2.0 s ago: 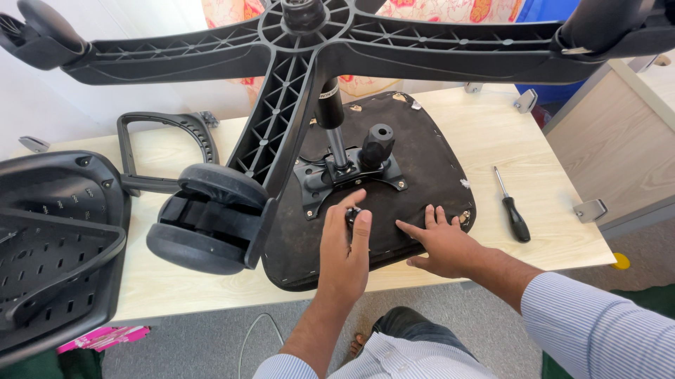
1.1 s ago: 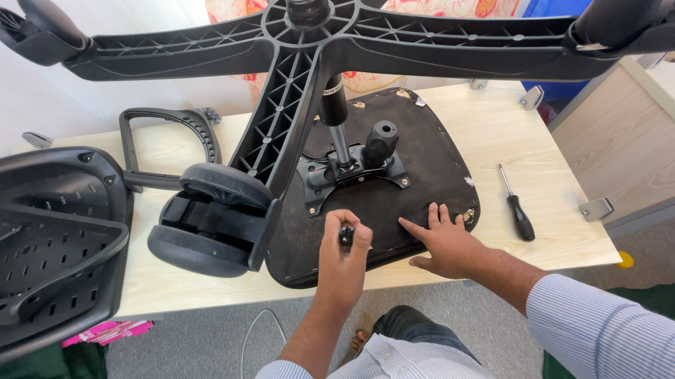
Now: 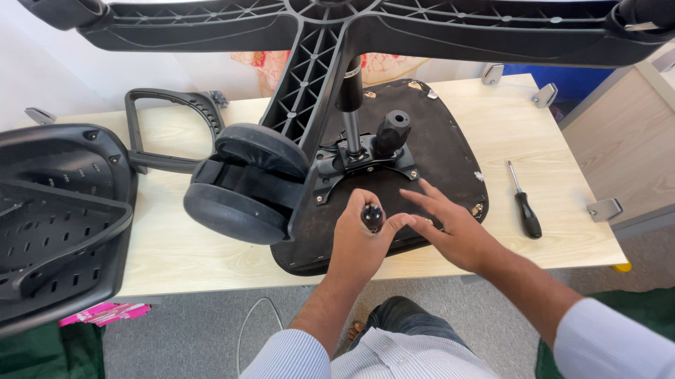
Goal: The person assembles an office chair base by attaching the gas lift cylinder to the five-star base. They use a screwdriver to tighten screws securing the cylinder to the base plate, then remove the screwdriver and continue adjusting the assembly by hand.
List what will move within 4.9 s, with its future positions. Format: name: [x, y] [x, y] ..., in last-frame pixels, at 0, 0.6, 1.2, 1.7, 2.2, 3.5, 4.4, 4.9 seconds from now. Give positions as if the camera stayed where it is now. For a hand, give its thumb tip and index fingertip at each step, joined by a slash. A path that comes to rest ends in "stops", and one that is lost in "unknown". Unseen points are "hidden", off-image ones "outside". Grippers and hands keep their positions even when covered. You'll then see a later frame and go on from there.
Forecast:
black-handled screwdriver: [372, 217] [393, 217] [391, 222] [387, 222] [429, 204] [454, 200] [439, 202] [449, 202]
small dark screw: hidden hidden [367, 239] [372, 236] [363, 213] [366, 206] stops
left hand: [404, 219]/[378, 216] [400, 236]/[373, 199] [384, 256]/[369, 238] [376, 238]/[369, 235] [359, 220]/[358, 213] [373, 241]/[367, 220] stops
right hand: [409, 221]/[403, 193] [384, 221]/[380, 199] [390, 224]/[391, 206] [380, 233]/[375, 207] [423, 208]/[423, 188] [451, 198]/[450, 185] [433, 187]/[429, 186] [455, 194]/[438, 186]

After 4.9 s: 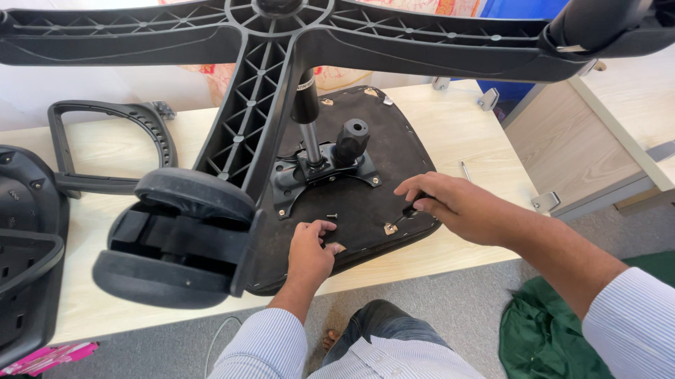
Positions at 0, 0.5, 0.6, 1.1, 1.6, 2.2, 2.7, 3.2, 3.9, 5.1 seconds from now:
black-handled screwdriver: [411, 210] [401, 205] [400, 203] [399, 202] [409, 199] [402, 200] [402, 199] [401, 201] [396, 199] [391, 206]
left hand: [340, 250]/[333, 229] [340, 250]/[333, 229] [340, 250]/[333, 229] [341, 252]/[333, 230] [340, 252]/[333, 230] [341, 253]/[332, 230] [340, 252]/[332, 231] [339, 251]/[332, 231] [337, 250]/[332, 231] [407, 210]/[385, 197]
right hand: [417, 202]/[401, 194] [395, 205]/[387, 191] [394, 209]/[391, 198] [390, 201]/[389, 191] [404, 195]/[396, 177] [400, 198]/[387, 162] [401, 197]/[388, 169] [403, 194]/[389, 174] [397, 189]/[384, 169] [415, 199]/[403, 171]

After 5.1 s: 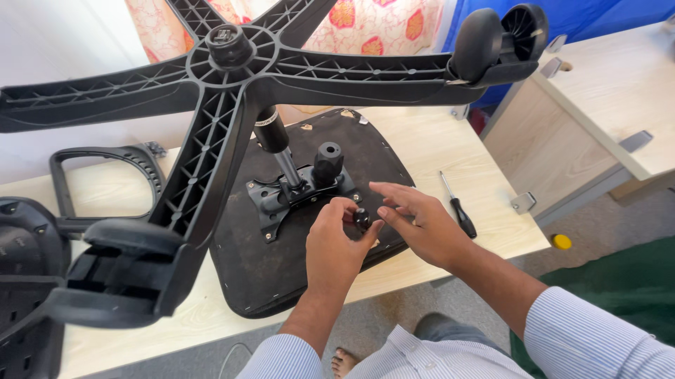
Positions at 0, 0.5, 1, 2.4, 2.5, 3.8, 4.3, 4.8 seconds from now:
black-handled screwdriver: [362, 220] [338, 208] [352, 233] [351, 224] [349, 223] [357, 220] [370, 219] [356, 222]
left hand: [377, 223]/[355, 212] [363, 190]/[351, 201] [364, 220]/[353, 223] [373, 205]/[354, 219] [368, 202]/[358, 211] [380, 215]/[364, 208] [368, 224]/[372, 204] [379, 227]/[347, 221]
right hand: [383, 212]/[371, 185] [399, 224]/[384, 211] [389, 236]/[378, 218] [383, 238]/[374, 214] [380, 242]/[371, 210] [369, 240]/[359, 211] [369, 231]/[364, 213] [364, 240]/[345, 204]

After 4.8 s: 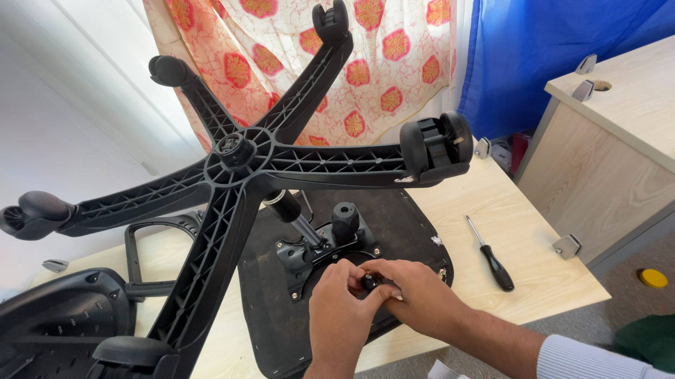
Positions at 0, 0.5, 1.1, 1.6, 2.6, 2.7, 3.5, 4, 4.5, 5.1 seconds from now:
black-handled screwdriver: [370, 282] [367, 277] [370, 281] [364, 286] [364, 297] [363, 297] [361, 289] [365, 288] [371, 281] [378, 275]
left hand: [393, 287]/[362, 282] [378, 285]/[367, 268] [375, 285]/[364, 269] [367, 295]/[357, 271] [379, 300]/[355, 300] [380, 300]/[356, 299] [379, 300]/[356, 280] [378, 293]/[354, 290] [381, 286]/[364, 277] [378, 284]/[369, 263]
right hand: [380, 300]/[359, 265] [372, 298]/[360, 250] [372, 297]/[357, 251] [371, 298]/[351, 257] [365, 314]/[348, 273] [366, 310]/[346, 271] [370, 303]/[352, 264] [368, 302]/[352, 268] [372, 296]/[361, 250] [380, 296]/[369, 249]

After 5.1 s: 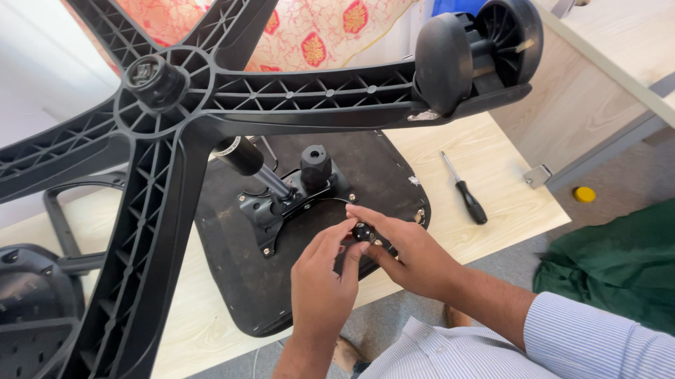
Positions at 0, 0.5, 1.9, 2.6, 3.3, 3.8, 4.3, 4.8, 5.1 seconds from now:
left hand: [364, 242]/[353, 220] [355, 225]/[352, 199] [371, 229]/[342, 219] [366, 230]/[351, 207] [374, 226]/[367, 200] [375, 229]/[350, 206] [378, 229]/[349, 220] [373, 229]/[350, 214] [371, 227]/[355, 202]
right hand: [365, 253]/[352, 203] [378, 238]/[359, 180] [365, 230]/[352, 185] [367, 233]/[345, 184] [371, 230]/[353, 170] [371, 230]/[355, 186] [371, 236]/[350, 192] [371, 244]/[343, 195] [374, 233]/[347, 172]

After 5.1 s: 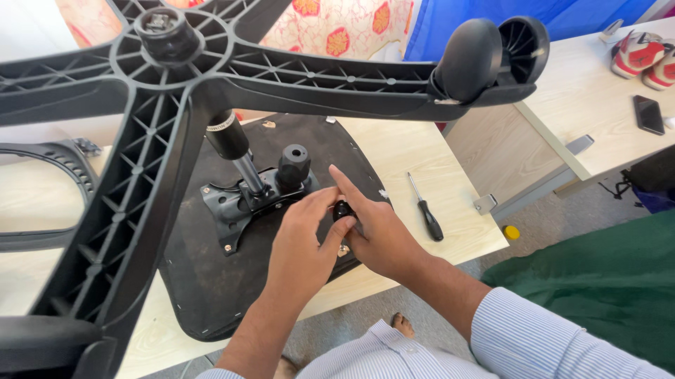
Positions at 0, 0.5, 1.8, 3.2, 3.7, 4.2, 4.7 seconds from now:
black-handled screwdriver: [343, 213] [335, 214] [322, 203] [322, 207] [323, 213] [334, 210] [343, 217]
left hand: [351, 220]/[338, 195] [351, 222]/[326, 207] [342, 206]/[317, 208] [336, 209]/[316, 214] [339, 216]/[316, 218] [346, 216]/[326, 201] [348, 215]/[330, 203]
right hand: [350, 229]/[333, 167] [348, 233]/[320, 183] [333, 217]/[300, 196] [332, 226]/[301, 186] [337, 230]/[306, 192] [340, 230]/[322, 180] [352, 227]/[334, 195]

